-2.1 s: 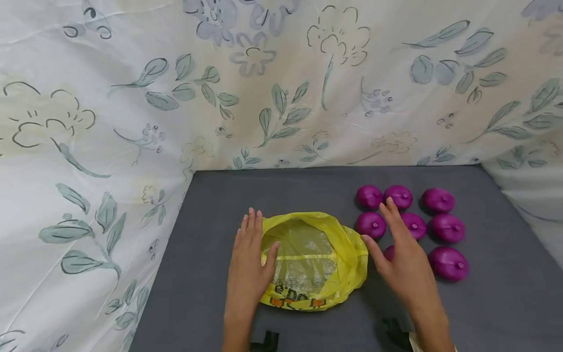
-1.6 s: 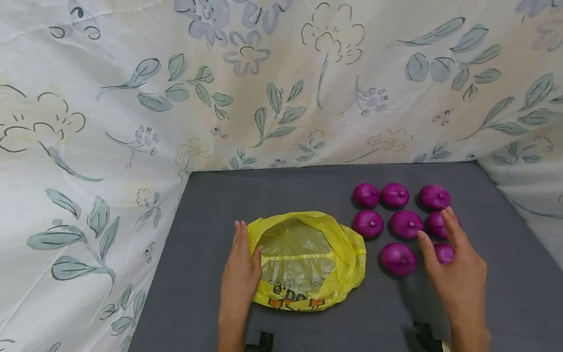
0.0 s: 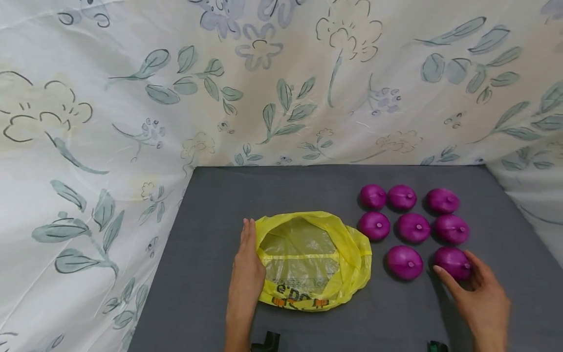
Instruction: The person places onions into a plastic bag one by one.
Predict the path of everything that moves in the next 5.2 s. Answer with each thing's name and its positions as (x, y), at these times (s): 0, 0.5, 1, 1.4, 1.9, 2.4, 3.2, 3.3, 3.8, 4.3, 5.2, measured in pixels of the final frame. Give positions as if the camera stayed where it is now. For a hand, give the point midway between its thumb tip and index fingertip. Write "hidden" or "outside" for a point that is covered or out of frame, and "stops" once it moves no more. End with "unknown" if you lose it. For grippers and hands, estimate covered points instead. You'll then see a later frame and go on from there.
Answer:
purple onion: (452, 263) (457, 256) (432, 236) (389, 226) (332, 223) (310, 228) (285, 238) (284, 238) (280, 236) (279, 238) (276, 239)
right hand: (460, 259) (463, 251) (435, 233) (392, 226) (334, 225) (310, 231) (284, 238) (282, 237) (276, 233) (275, 235) (302, 229)

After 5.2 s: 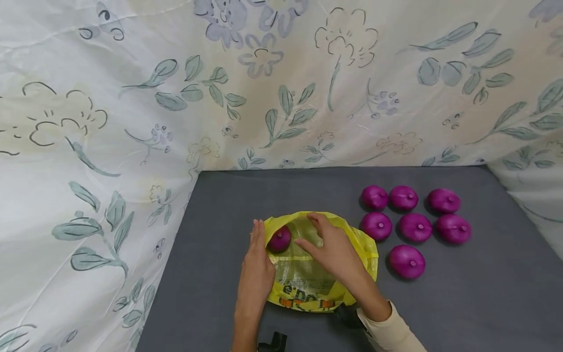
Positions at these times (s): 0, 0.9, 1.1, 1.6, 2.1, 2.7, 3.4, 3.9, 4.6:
purple onion: (453, 229) (453, 229) (453, 229) (453, 229) (453, 229) (453, 229) (456, 227) (459, 226) (460, 207)
right hand: (304, 228) (430, 187) (462, 188) (509, 207) (491, 220) (468, 224) unknown

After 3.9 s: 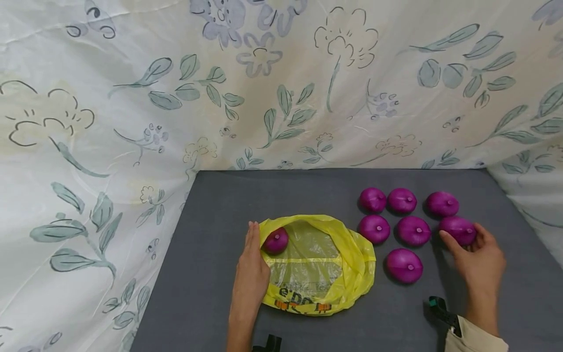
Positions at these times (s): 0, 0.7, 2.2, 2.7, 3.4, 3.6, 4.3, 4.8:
purple onion: (457, 232) (459, 214) (341, 220) (317, 233) (307, 236) stops
right hand: (467, 228) (468, 211) (346, 220) (320, 234) (307, 236) stops

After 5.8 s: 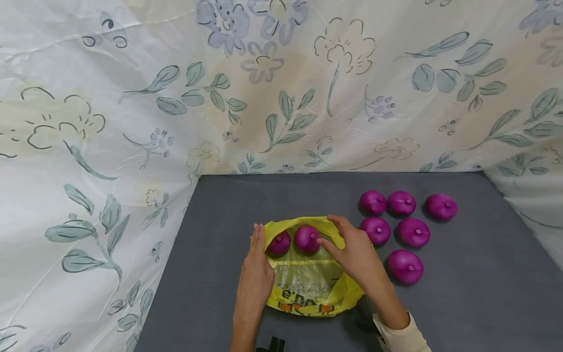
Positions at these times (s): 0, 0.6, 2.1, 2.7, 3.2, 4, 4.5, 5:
right hand: (326, 231) (367, 208) (471, 193) (481, 194) (475, 199) (457, 202) (454, 200) (451, 202)

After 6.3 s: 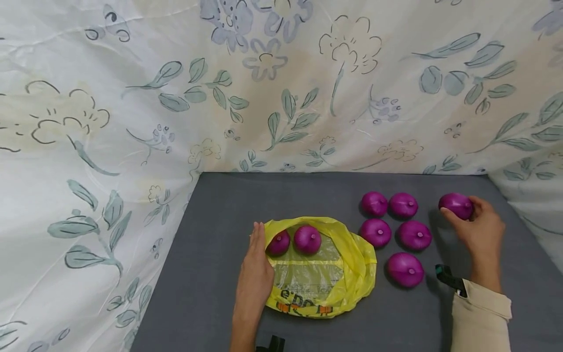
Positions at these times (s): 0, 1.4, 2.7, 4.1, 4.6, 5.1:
purple onion: (456, 207) (426, 193) (343, 230) (331, 240) stops
right hand: (465, 203) (431, 192) (345, 232) (331, 240) (335, 239) (345, 234)

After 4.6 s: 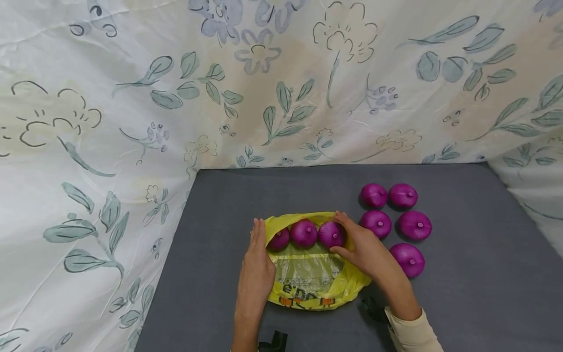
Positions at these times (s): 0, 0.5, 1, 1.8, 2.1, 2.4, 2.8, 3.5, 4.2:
right hand: (335, 233) (345, 228) (366, 219) (429, 219) (448, 226) (461, 236) (463, 248) (427, 255) (409, 251)

